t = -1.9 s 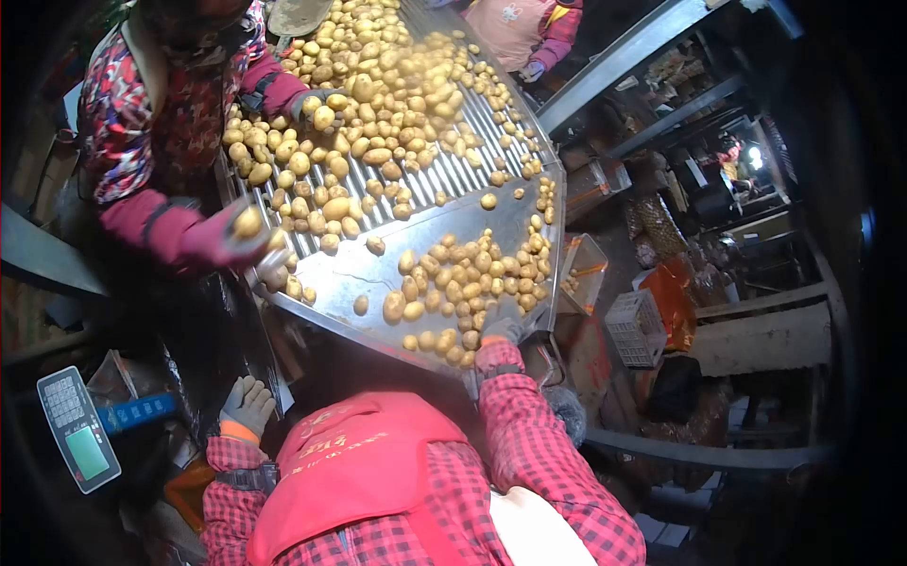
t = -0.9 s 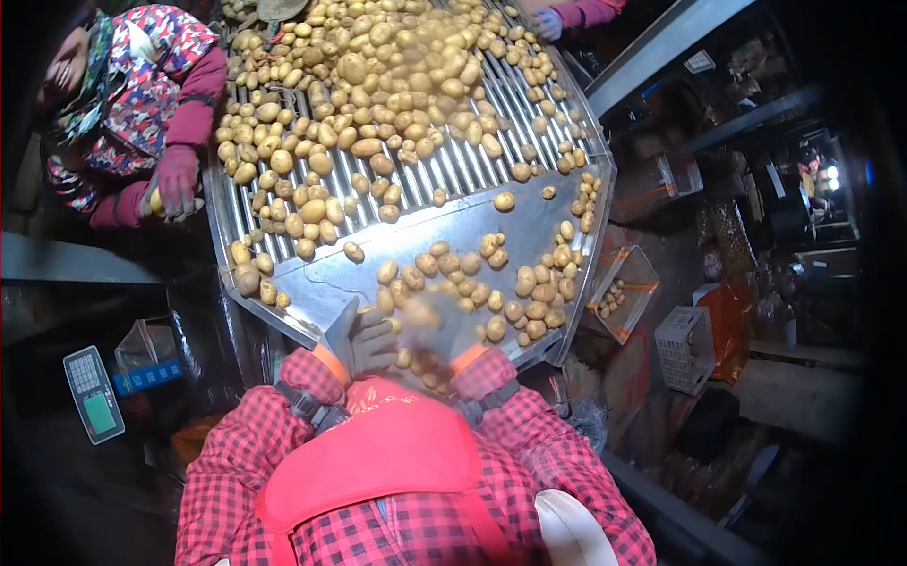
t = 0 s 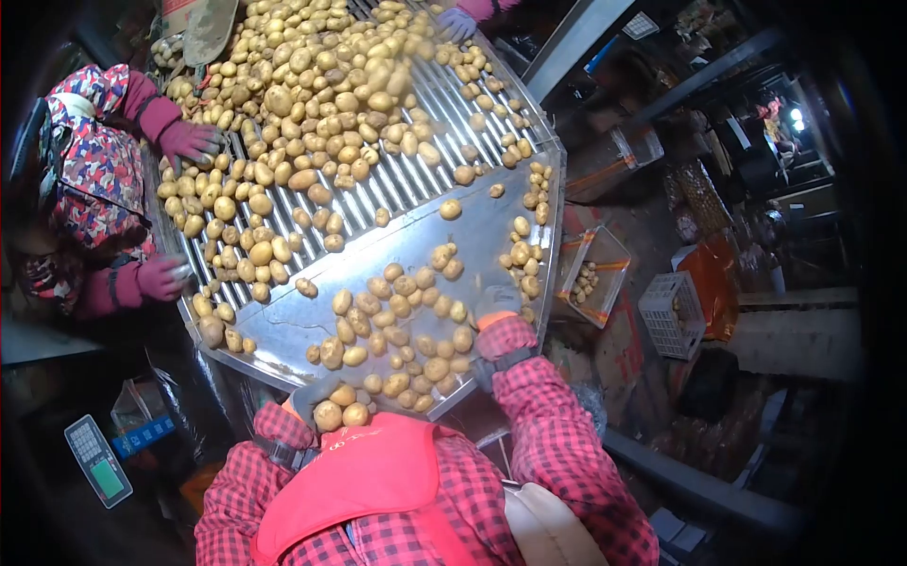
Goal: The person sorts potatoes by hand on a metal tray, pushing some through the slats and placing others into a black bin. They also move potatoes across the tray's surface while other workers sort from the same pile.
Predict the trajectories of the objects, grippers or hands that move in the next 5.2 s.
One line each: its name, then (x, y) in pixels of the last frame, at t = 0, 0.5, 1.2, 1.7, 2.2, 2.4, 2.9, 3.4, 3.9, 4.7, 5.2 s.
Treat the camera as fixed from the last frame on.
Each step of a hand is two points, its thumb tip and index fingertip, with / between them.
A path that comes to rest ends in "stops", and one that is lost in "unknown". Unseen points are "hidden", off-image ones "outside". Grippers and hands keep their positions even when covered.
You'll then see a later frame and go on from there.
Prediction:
loose pile of potatoes: (404, 328) (405, 318) (405, 322) (383, 333) (376, 329) (403, 328) (403, 328) (403, 328) (403, 328) (403, 328) (397, 322)
handful of potatoes: (340, 409) (345, 406) (329, 402) (298, 407) (204, 435) (189, 426) hidden hidden hidden hidden hidden
few yellow potatoes: hidden hidden hidden hidden (355, 328) (190, 394) hidden hidden hidden hidden hidden
left hand: (332, 378)/(357, 385) (342, 376)/(372, 371) (309, 375)/(350, 381) (293, 399)/(311, 394) (178, 425)/(191, 416) (170, 424)/(179, 414) (195, 412)/(203, 400) (243, 362)/(249, 359) (281, 346)/(275, 345) (277, 341)/(269, 343) (276, 338)/(269, 342)
right hand: (474, 297)/(480, 285) (395, 322)/(387, 303) (492, 274)/(505, 262) (521, 264)/(521, 258) (350, 323)/(351, 301) (203, 393)/(195, 358) (462, 286)/(470, 276) (509, 294)/(516, 282) (516, 308)/(519, 303) (578, 255)/(599, 242) (364, 322)/(363, 299)

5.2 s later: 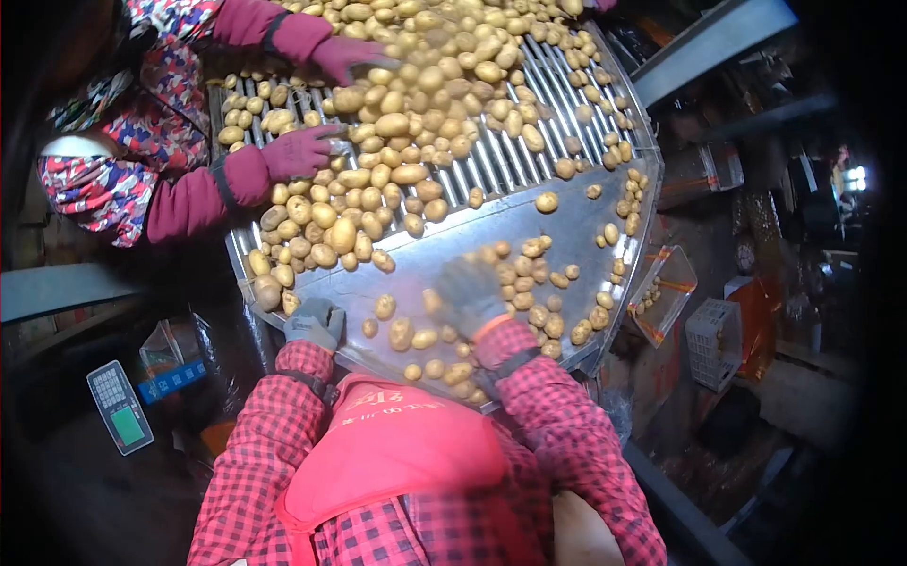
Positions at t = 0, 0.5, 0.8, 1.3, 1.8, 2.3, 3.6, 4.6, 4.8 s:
loose pile of potatoes: (475, 314) (523, 305) (487, 325) (490, 322) (500, 307) (496, 308) (503, 298) (492, 298) (497, 310)
left hand: (341, 312)/(332, 313) (338, 310)/(331, 311) (337, 311)/(329, 312) (339, 312)/(331, 312) (339, 314)/(330, 314) (336, 313)/(329, 313) (338, 313)/(330, 313) (377, 375)/(415, 393) (407, 387)/(437, 396)
right hand: (441, 309)/(444, 285) (396, 332)/(390, 311) (502, 313)/(522, 280) (478, 328)/(488, 298) (462, 374)/(459, 368) (513, 324)/(514, 316) (551, 350)/(548, 336) (552, 330)/(553, 309) (517, 334)/(521, 313)

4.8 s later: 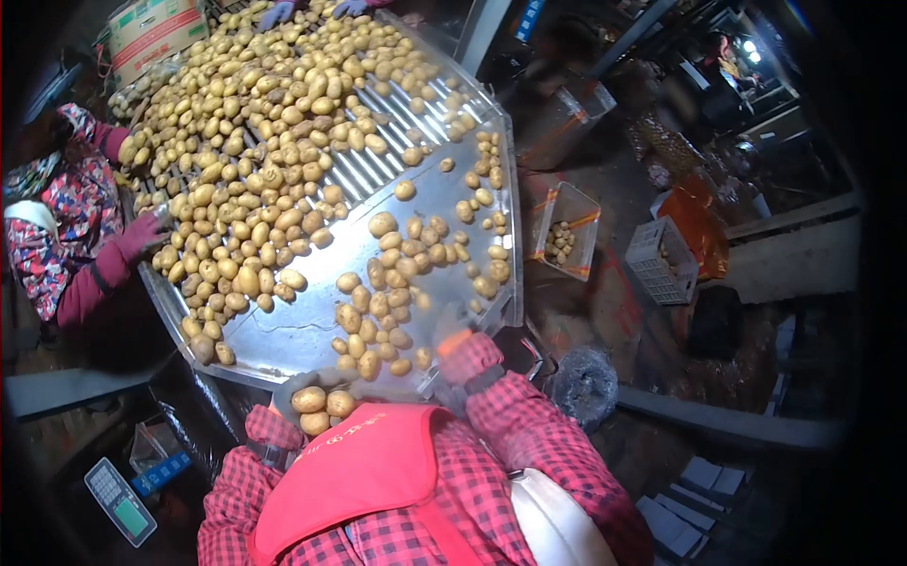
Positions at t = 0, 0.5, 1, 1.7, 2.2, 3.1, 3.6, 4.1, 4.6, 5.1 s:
loose pile of potatoes: (390, 294) (376, 305) (374, 315) (381, 319) (381, 319) (368, 323) (387, 316) (387, 316) (385, 309) (417, 271)
handful of potatoes: (320, 409) (299, 418) (293, 429) (275, 433) (210, 460) hidden hidden hidden hidden hidden
left hand: (313, 372)/(345, 374) (285, 392)/(312, 388) (271, 410)/(293, 390) (260, 406)/(282, 403) (186, 455)/(193, 437) (244, 456)/(255, 457) (248, 450)/(263, 454) (249, 456)/(258, 465) (240, 415)/(249, 412) (262, 357)/(276, 353)
right hand: (413, 306)/(409, 287) (384, 281)/(396, 257) (363, 262)/(363, 240) (490, 287)/(494, 275) (472, 290)/(476, 260) (281, 370)/(290, 356) (453, 324)/(462, 323) (462, 330)/(470, 328) (398, 305)/(401, 278) (312, 344)/(310, 307)

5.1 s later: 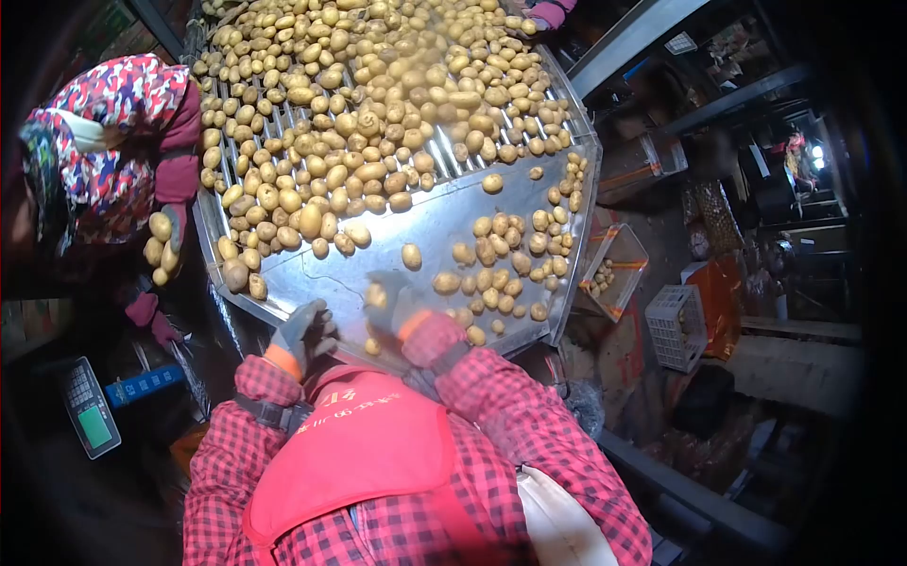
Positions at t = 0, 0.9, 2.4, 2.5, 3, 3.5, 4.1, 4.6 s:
loose pile of potatoes: (496, 269) (463, 293) (253, 355) (253, 355) (417, 315) (453, 297) (466, 296) (474, 296)
yellow potato: (376, 296) (323, 371) (240, 410) (234, 413) hidden hidden hidden hidden
left hand: (309, 306)/(321, 305) (317, 332)/(333, 349) (223, 394)/(236, 391) (219, 394)/(228, 394) (211, 362)/(220, 358) (227, 348)/(238, 342) (271, 337)/(284, 335) (310, 325)/(332, 330)
right hand: (364, 306)/(372, 269) (522, 258)/(535, 254) (204, 361)/(195, 330) (213, 362)/(212, 332) (381, 348)/(387, 340) (502, 305)/(501, 305) (423, 319)/(420, 310) (374, 335)/(374, 305)

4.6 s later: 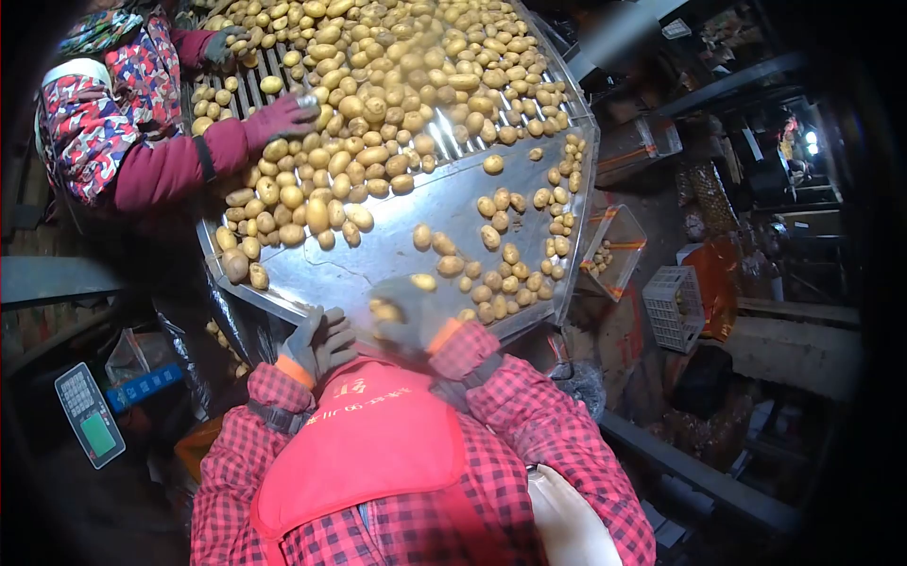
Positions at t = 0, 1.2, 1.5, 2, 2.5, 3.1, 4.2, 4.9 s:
loose pile of potatoes: (493, 269) (559, 215) (559, 199) (527, 256) stops
handful of potatoes: hidden (320, 324) (324, 313) (321, 310) (319, 317) (340, 301) (343, 336) (206, 349)
left hand: (315, 311)/(338, 316) (326, 295)/(330, 302) (323, 292)/(330, 299) (315, 287)/(326, 294) (322, 289)/(328, 297) (315, 266)/(352, 277) (342, 311)/(356, 304) (184, 360)/(190, 350)
right hand: (383, 319)/(382, 288) (500, 198)/(508, 191) (492, 171)/(499, 158) (498, 168)/(503, 165) (483, 133)/(494, 125) (438, 141)/(469, 134) (368, 310)/(353, 288) (428, 309)/(438, 281)

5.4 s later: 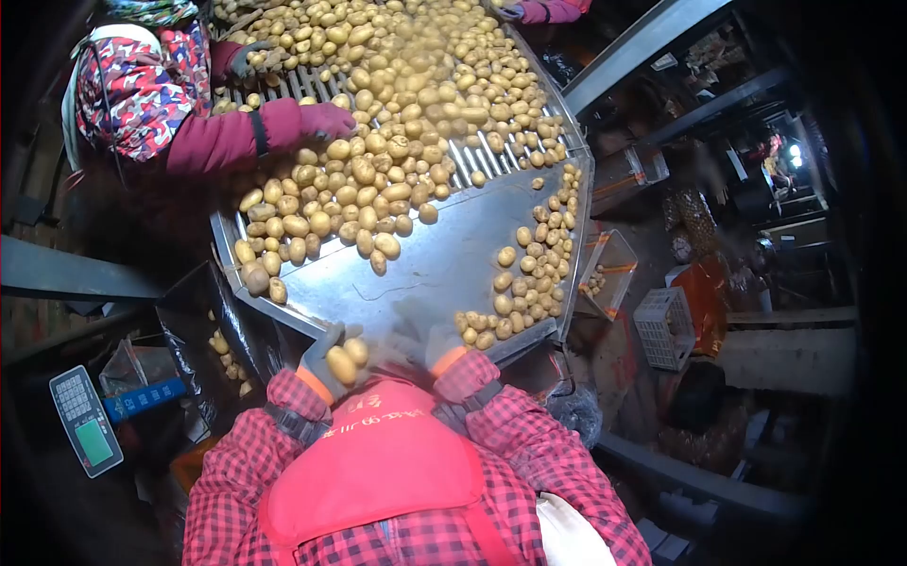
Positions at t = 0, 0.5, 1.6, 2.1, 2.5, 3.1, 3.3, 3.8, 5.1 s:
loose pile of potatoes: (527, 283) (527, 283) (527, 283) (532, 262) (535, 250) (526, 262) (525, 260) (536, 234) (548, 272)
handful of potatoes: (347, 359) (353, 384) (269, 376) (230, 355) hidden hidden hidden hidden hidden
left hand: (333, 326)/(357, 328) (348, 344)/(371, 351) (261, 352)/(273, 337) (185, 364)/(196, 367) (295, 303)/(295, 293) (322, 289)/(317, 290) (320, 291)/(315, 292) (322, 288)/(316, 289) (374, 303)/(405, 322)
right hand: (399, 342)/(402, 312) (404, 347)/(405, 326) (412, 367)/(409, 354) (497, 292)/(511, 279) (505, 280)/(525, 261) (545, 270)/(548, 262) (547, 259)/(548, 248) (507, 234)/(514, 223) (417, 332)/(420, 293)

